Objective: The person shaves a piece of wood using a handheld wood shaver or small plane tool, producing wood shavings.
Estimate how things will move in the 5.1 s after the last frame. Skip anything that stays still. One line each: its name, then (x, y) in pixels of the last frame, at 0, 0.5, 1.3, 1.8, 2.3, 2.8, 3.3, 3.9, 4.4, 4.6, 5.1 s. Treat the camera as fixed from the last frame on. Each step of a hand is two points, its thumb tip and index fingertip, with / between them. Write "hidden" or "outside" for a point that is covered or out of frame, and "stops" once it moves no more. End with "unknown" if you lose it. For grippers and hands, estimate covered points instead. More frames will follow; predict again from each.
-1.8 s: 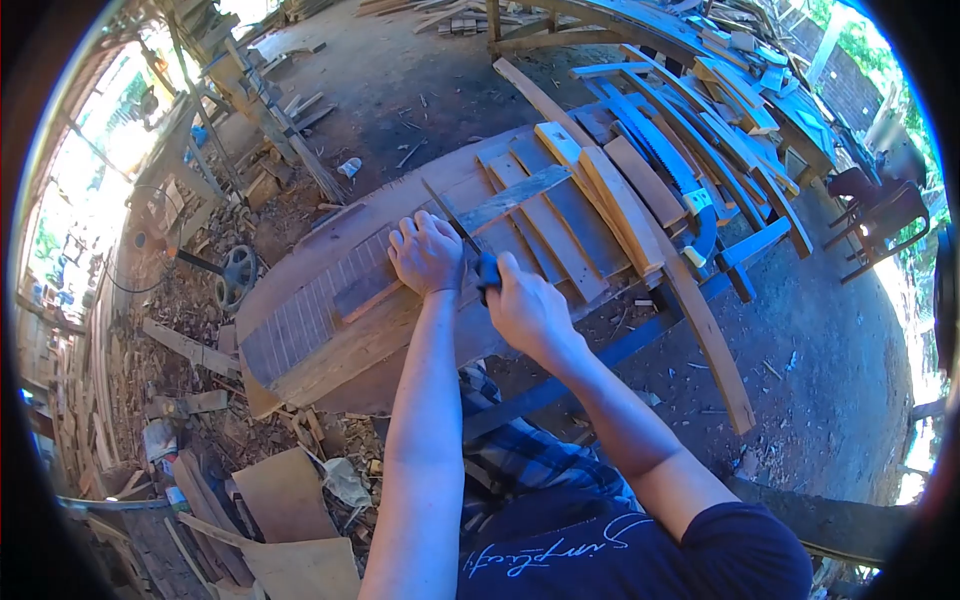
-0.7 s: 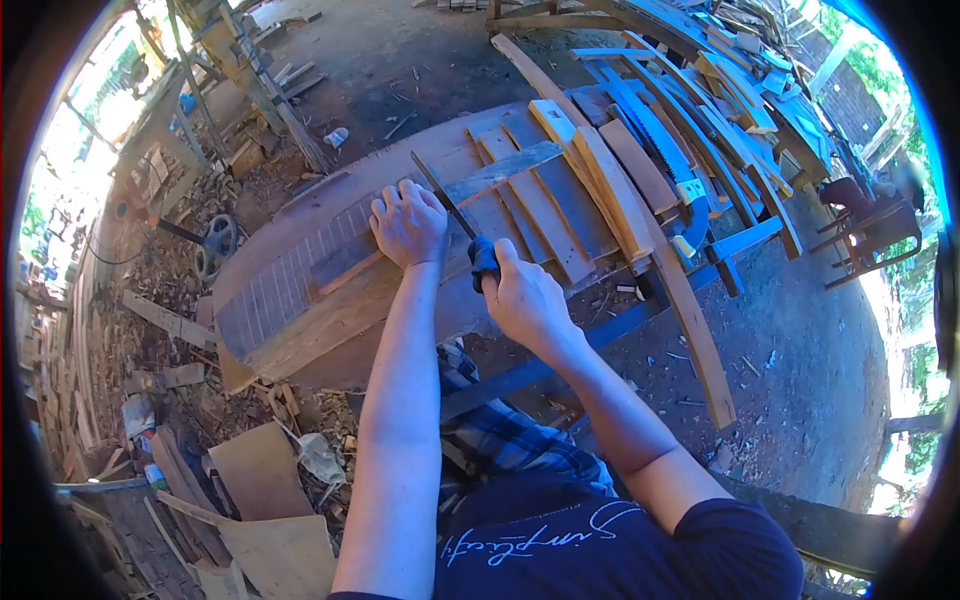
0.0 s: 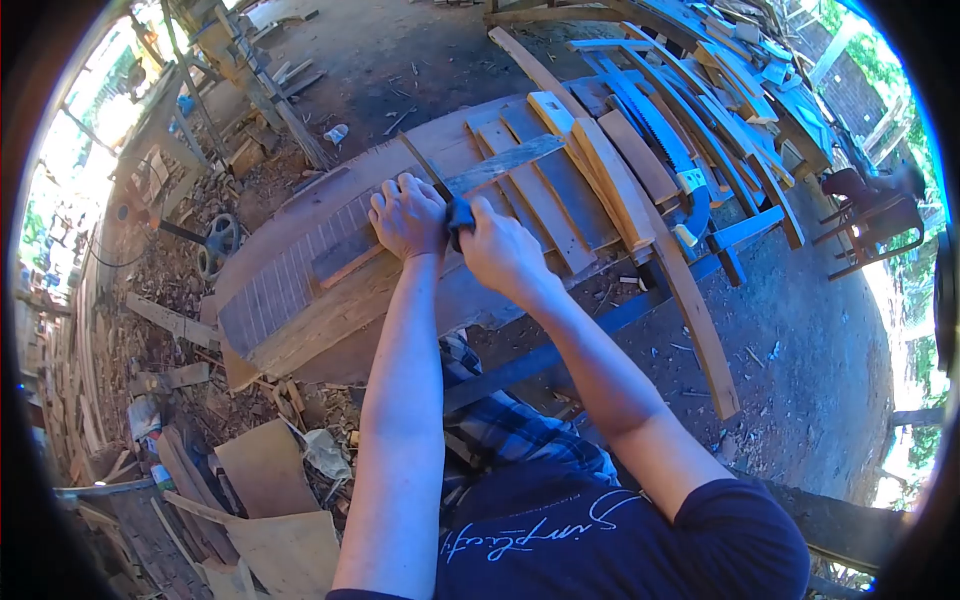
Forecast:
small saw with blue cloth-wrapped handle: (441, 189) (455, 206) (453, 202) (436, 178) (447, 193) (462, 219) (450, 209) (467, 228) (470, 224) (469, 218) (471, 211)
narrow grey wooden plank: (442, 195) (444, 193) (443, 194) (445, 190) (445, 194) (446, 191) (434, 198) (468, 186) (468, 186) (469, 179) (467, 177)
left hand: (414, 181)/(409, 190) (415, 181)/(410, 191) (416, 181)/(411, 190) (415, 182)/(409, 191) (418, 182)/(411, 190) (419, 182)/(415, 190) (426, 187)/(413, 190) (129, 303)/(124, 295) (389, 210)/(386, 193) (417, 199)/(406, 193) (414, 183)/(402, 191)
right hand: (468, 232)/(484, 224) (476, 246)/(490, 239) (472, 243)/(485, 236) (463, 229)/(475, 220) (471, 251)/(485, 242) (476, 268)/(491, 258) (477, 262)/(489, 242) (478, 262)/(487, 248) (478, 259)/(486, 243) (480, 254)/(487, 238) (479, 254)/(489, 232)

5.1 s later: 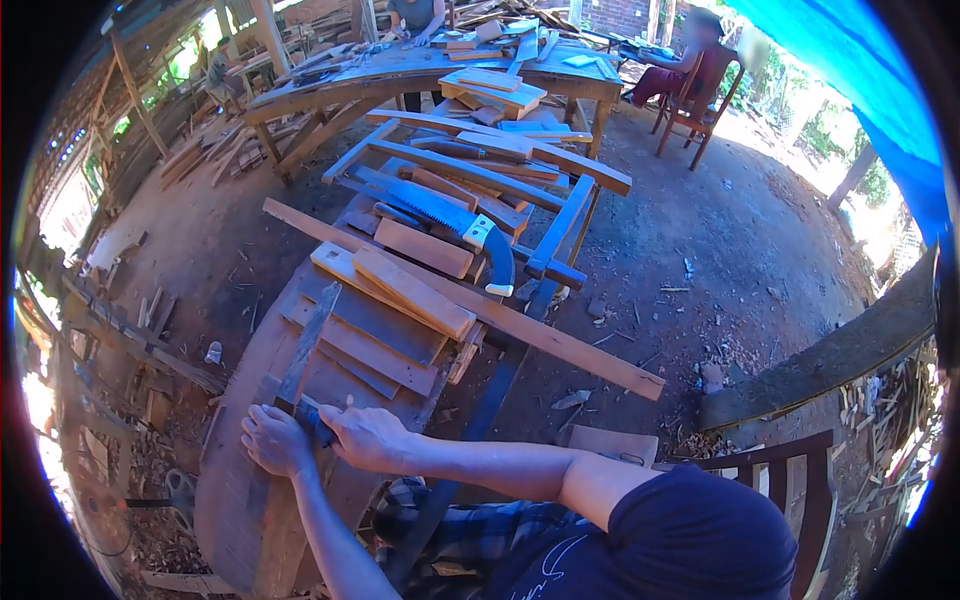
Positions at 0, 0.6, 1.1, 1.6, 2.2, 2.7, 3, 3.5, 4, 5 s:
small saw with blue cloth-wrapped handle: (305, 414) (296, 411) (306, 412) (307, 413) (338, 437) (384, 327) (377, 328) (396, 320) stops
long pruning saw with black and white handle: (446, 213) (446, 213) (446, 213) (446, 213) (446, 213) (446, 213) (446, 213) (446, 213) (445, 208) (326, 385)
narrow grey wooden plank: (294, 378) (293, 381) (282, 405) stops
left hand: (263, 407)/(262, 416) (261, 406)/(263, 415) (262, 409)/(263, 416) (264, 408)/(265, 414) (260, 406)/(262, 414) (289, 395)/(263, 404) (296, 399)/(265, 396) (295, 398)/(266, 395) (289, 396)/(268, 400) (262, 402)/(264, 410)
right hand: (335, 440)/(330, 418) (320, 432)/(321, 414) (339, 440)/(342, 423) (337, 442)/(339, 425) (385, 470)/(388, 446) (405, 357)/(410, 332) (379, 340)/(371, 316) (423, 284)/(434, 254) (488, 251)/(510, 219) (403, 450)/(408, 437)

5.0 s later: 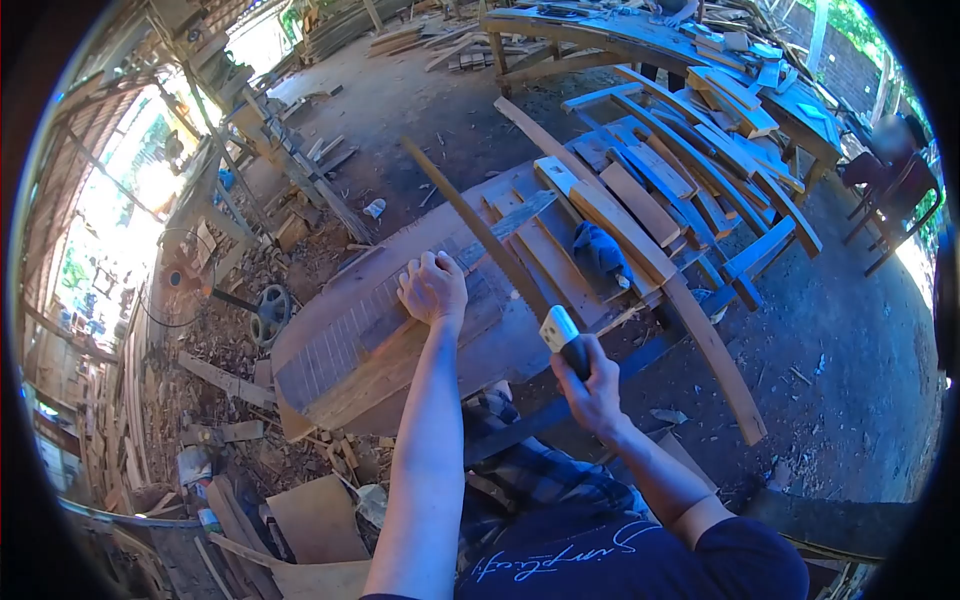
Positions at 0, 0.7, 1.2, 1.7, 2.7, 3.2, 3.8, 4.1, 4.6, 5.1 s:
long pruning saw with black and white handle: (513, 270) (500, 299) (506, 302) (478, 271) (504, 296) (521, 319) (483, 277) (505, 305) stops
right hand: (558, 355)/(567, 348) (543, 372)/(553, 364) (547, 372)/(559, 362) (521, 343)/(534, 338) (543, 367)/(553, 361) (565, 389)/(576, 381) (520, 346)/(535, 344) (543, 377)/(554, 371) stops

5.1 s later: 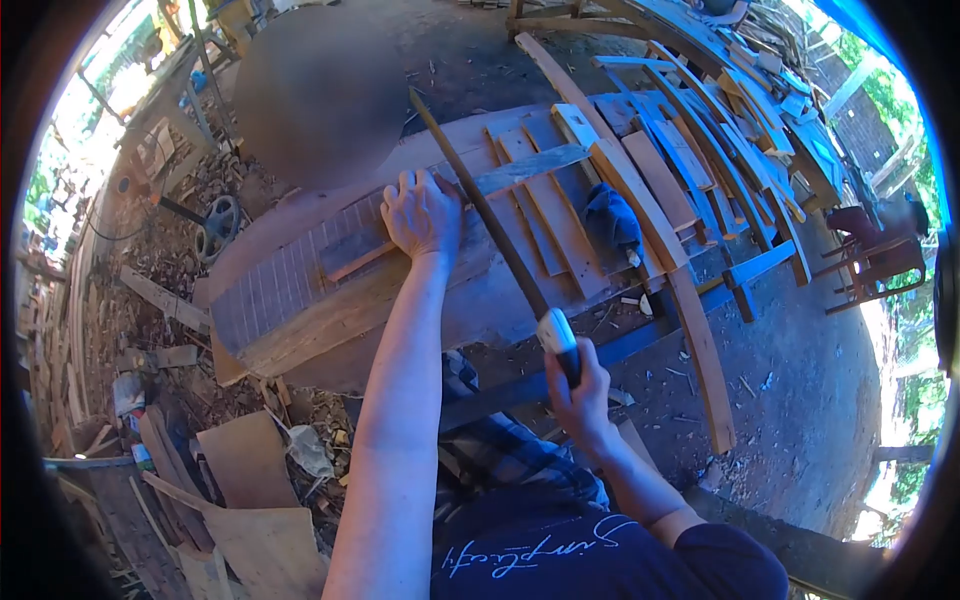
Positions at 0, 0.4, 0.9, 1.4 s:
long pruning saw with black and white handle: (510, 255) (520, 269) (524, 269) (510, 260)

